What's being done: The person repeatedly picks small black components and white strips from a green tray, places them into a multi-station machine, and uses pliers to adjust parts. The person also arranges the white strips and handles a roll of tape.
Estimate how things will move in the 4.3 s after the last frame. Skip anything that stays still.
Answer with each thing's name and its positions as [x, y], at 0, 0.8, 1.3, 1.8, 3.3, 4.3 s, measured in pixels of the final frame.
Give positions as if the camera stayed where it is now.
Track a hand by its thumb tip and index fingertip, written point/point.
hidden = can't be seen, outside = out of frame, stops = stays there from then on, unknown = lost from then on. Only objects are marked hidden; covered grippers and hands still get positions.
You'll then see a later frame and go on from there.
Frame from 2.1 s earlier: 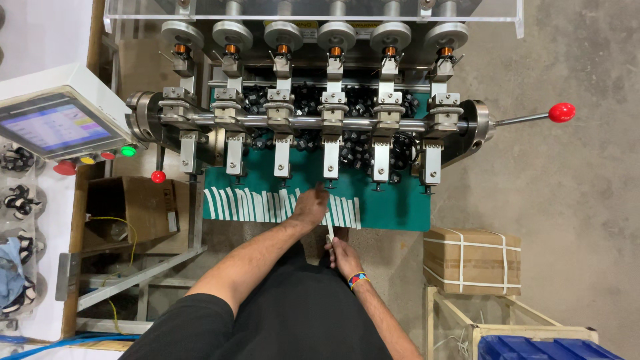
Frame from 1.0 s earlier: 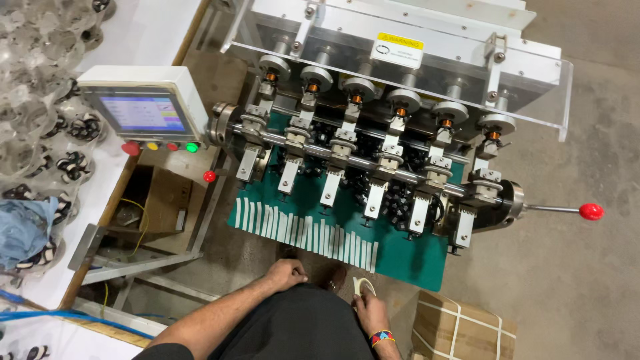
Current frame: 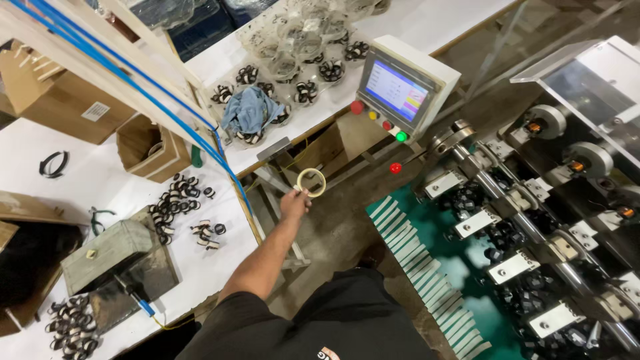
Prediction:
roll of masking tape: [311, 182] [454, 231] stops
left hand: [310, 182]/[312, 184] [420, 227]/[419, 231] [359, 250]/[355, 248] [376, 240]/[362, 245] [394, 277]/[378, 270] [390, 268]/[381, 267]
right hand: [412, 329]/[414, 327] [419, 353]/[422, 354] [431, 338]/[432, 338] [434, 350]/[432, 354] [445, 351]/outside [444, 358]/outside

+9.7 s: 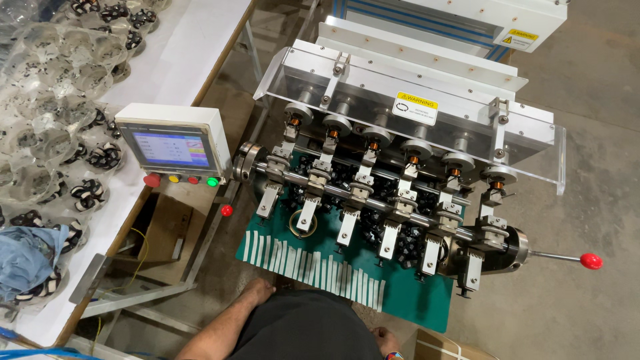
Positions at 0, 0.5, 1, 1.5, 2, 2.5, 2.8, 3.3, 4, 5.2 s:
black bobbin wound with copper wire: [497, 184] [497, 184] [497, 184] [497, 184] [494, 189] [503, 289] [464, 299] [470, 294] stops
left hand: [280, 287]/[275, 287] [280, 286]/[275, 286] [246, 253]/[241, 256] [232, 183]/[237, 194] [241, 178]/[247, 192] [205, 183]/[238, 185] [203, 177]/[237, 184] [223, 207]/[250, 220] [279, 285]/[273, 291] [272, 290]/[265, 292]
right hand: [366, 316]/[364, 320] [367, 318]/[366, 319] [403, 321]/[402, 329] [616, 226]/[600, 227] [554, 227]/[555, 250] [525, 289]/[511, 295] [505, 252]/[494, 255] [486, 276]/[482, 277] [415, 240]/[423, 234] [416, 259]/[424, 255]

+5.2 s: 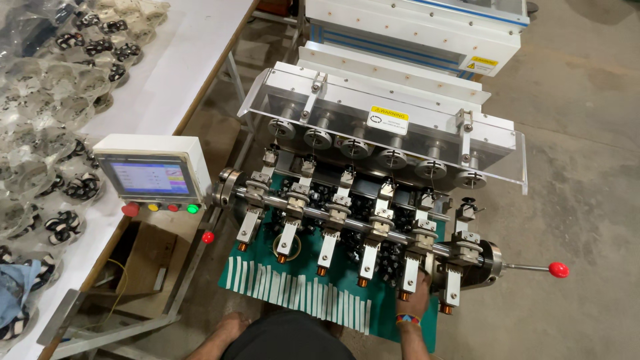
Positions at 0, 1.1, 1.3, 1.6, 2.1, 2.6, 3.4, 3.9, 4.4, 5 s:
black-handled scissors: hidden [313, 304] [311, 305] [316, 314] [322, 325] [531, 313] [489, 251] [473, 247] [444, 240] [401, 226]
left hand: [259, 317]/[253, 320] [261, 310]/[255, 312] [260, 310]/[254, 315] [261, 312]/[257, 313] [258, 322]/[250, 325] [361, 311]/[357, 314] [464, 228]/[449, 226] [419, 213]/[403, 212] [406, 215]/[395, 217] [385, 200]/[377, 201]
right hand: [403, 276]/[412, 272] [314, 317]/[321, 304] [313, 319]/[319, 305] [317, 326]/[325, 312] [320, 337]/[328, 327] [525, 339]/[529, 300] [492, 260]/[497, 242] [474, 263]/[482, 235] [456, 254]/[457, 232] [412, 241]/[414, 219]

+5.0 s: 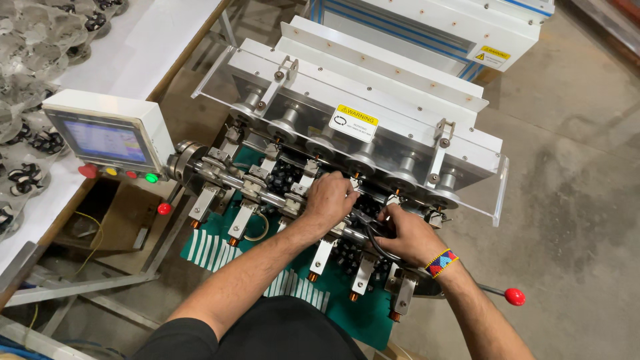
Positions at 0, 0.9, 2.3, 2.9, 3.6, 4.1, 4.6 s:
black-handled scissors: [368, 224] [342, 214] [300, 206] [286, 197] [273, 201] [318, 322] hidden
left hand: [358, 195]/[349, 195] [323, 183]/[310, 182] [286, 163]/[278, 165] [256, 147]/[247, 146] [254, 151]/[247, 151] [235, 149]/[228, 148] [290, 320]/[289, 315]
right hand: [375, 241]/[384, 218] [342, 233]/[360, 206] [307, 225]/[319, 203] [283, 215]/[309, 188] [277, 220]/[286, 202] [311, 319]/[322, 311] [392, 249]/[405, 260]

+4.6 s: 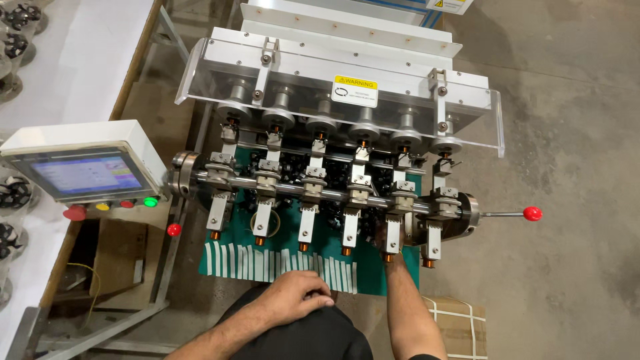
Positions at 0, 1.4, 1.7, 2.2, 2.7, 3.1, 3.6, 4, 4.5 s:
black bobbin wound with copper wire: [429, 263] [423, 265] [415, 285] [342, 318] [311, 311] [319, 283] [317, 288] [325, 300] [339, 299]
white tape strip: [354, 277] [354, 277] [354, 277] [354, 277] [354, 277] [354, 277] [347, 278] [341, 279] [334, 280]
left hand: [329, 298]/[325, 294] [374, 302]/[379, 295] [367, 309]/[371, 295] [327, 300]/[335, 288] [316, 299]/[323, 279] [321, 277]/[319, 262] [313, 282]/[307, 268] [317, 293]/[310, 271] [331, 290]/[334, 262]
right hand: [394, 208]/[408, 214] [404, 243]/[391, 249] [400, 259]/[390, 271] [345, 279]/[335, 306] [335, 286]/[334, 284] [321, 294]/[317, 304] [345, 270]/[349, 258] [345, 264]/[345, 261] [336, 283]/[336, 271]

